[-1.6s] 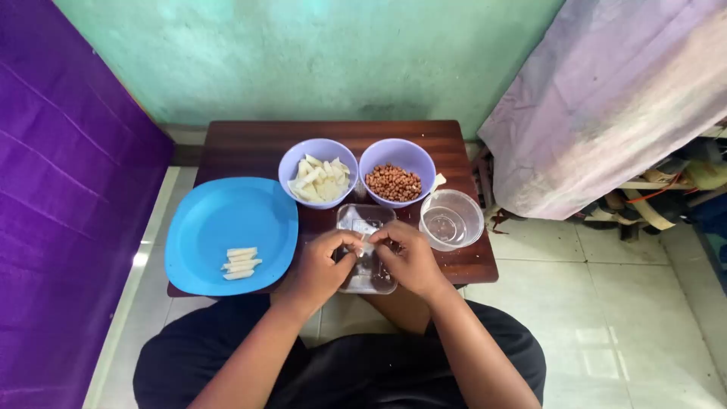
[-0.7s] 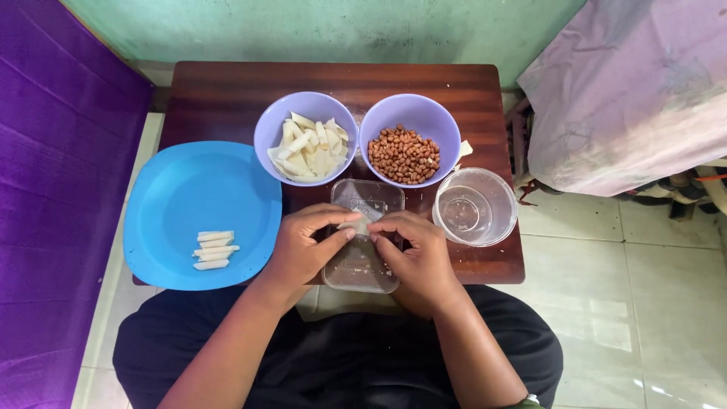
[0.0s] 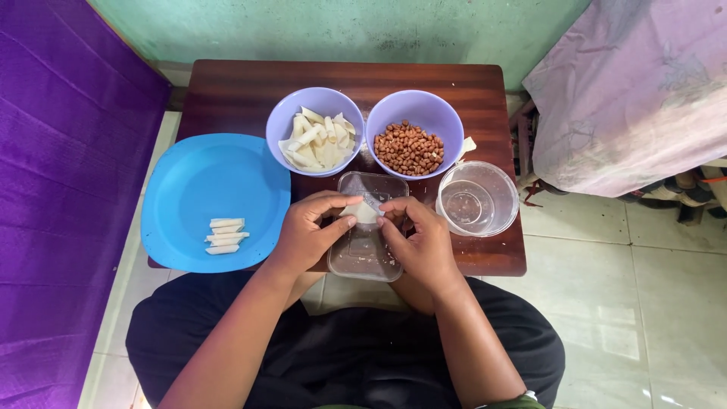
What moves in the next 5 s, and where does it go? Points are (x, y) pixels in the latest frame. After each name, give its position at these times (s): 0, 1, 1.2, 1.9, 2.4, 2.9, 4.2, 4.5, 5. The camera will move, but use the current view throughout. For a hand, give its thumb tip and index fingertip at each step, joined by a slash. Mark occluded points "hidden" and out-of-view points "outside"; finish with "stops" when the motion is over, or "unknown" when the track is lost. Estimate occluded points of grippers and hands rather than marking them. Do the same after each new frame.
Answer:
left hand: (356, 218)/(360, 197) (357, 221)/(360, 198) (359, 222)/(361, 201) (362, 222)/(362, 201) (361, 217)/(362, 214) (361, 214)/(362, 216) (353, 224)/(352, 200) (354, 230)/(359, 204) (352, 235)/(358, 208)
right hand: (382, 221)/(381, 209) (380, 218)/(378, 205) (375, 220)/(376, 203) (374, 222)/(372, 207) (373, 221)/(373, 205) (378, 223)/(375, 225) (371, 231)/(368, 218) (368, 236)/(369, 221) (376, 232)/(369, 222)

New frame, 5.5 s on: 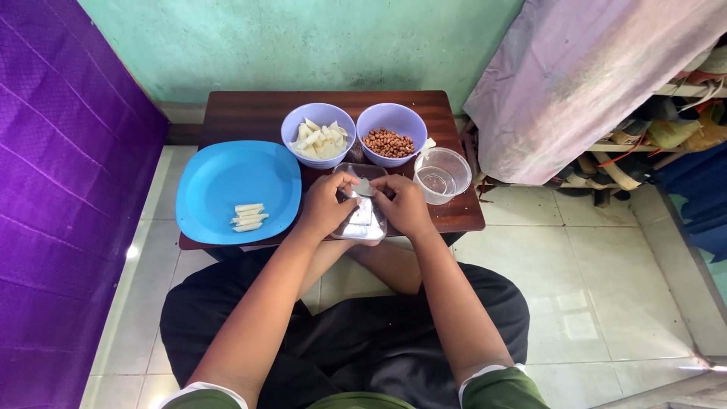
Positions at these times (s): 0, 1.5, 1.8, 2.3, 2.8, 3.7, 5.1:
left hand: (358, 202)/(358, 186) (377, 144)/(380, 146) (379, 147)/(380, 148) (378, 141)/(379, 143) (382, 138)/(382, 142) (386, 139)/(387, 137) (361, 205)/(360, 204)
right hand: (375, 193)/(371, 185) (402, 143)/(399, 145) (397, 153)/(402, 151) (396, 143)/(400, 145) (399, 150)/(405, 149) (398, 135)/(403, 140) (376, 198)/(374, 190)

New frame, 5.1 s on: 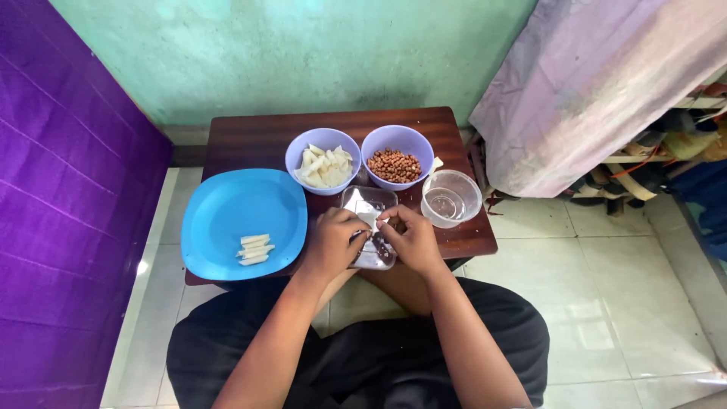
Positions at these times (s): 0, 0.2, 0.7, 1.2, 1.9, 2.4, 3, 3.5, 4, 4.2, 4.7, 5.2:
left hand: (368, 234)/(367, 233) (364, 233)/(368, 233) (362, 229)/(368, 227) (367, 212)/(371, 204) (372, 206)/(376, 200) (368, 209)/(371, 203) (365, 211)/(368, 204) stops
right hand: (383, 226)/(381, 219) (382, 224)/(381, 217) (389, 223)/(389, 220) (375, 210)/(378, 205) (379, 208)/(379, 203) (374, 209)/(373, 202) (372, 212)/(371, 203) (371, 213)/(370, 205) stops

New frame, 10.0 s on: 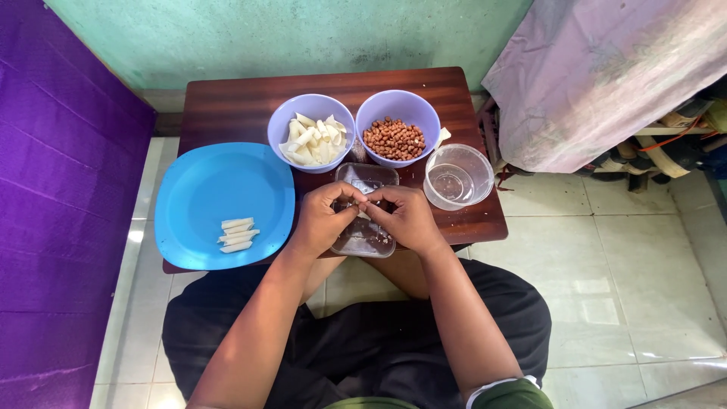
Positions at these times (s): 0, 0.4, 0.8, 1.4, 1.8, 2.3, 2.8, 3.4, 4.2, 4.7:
left hand: (361, 208)/(368, 202) (361, 207)/(368, 196) (361, 205)/(361, 184) (361, 204)/(361, 181) (362, 200)/(361, 182) (367, 203)/(367, 189) (364, 206)/(361, 191) (365, 207)/(362, 192) (360, 207)/(357, 187) (360, 205)/(355, 184)

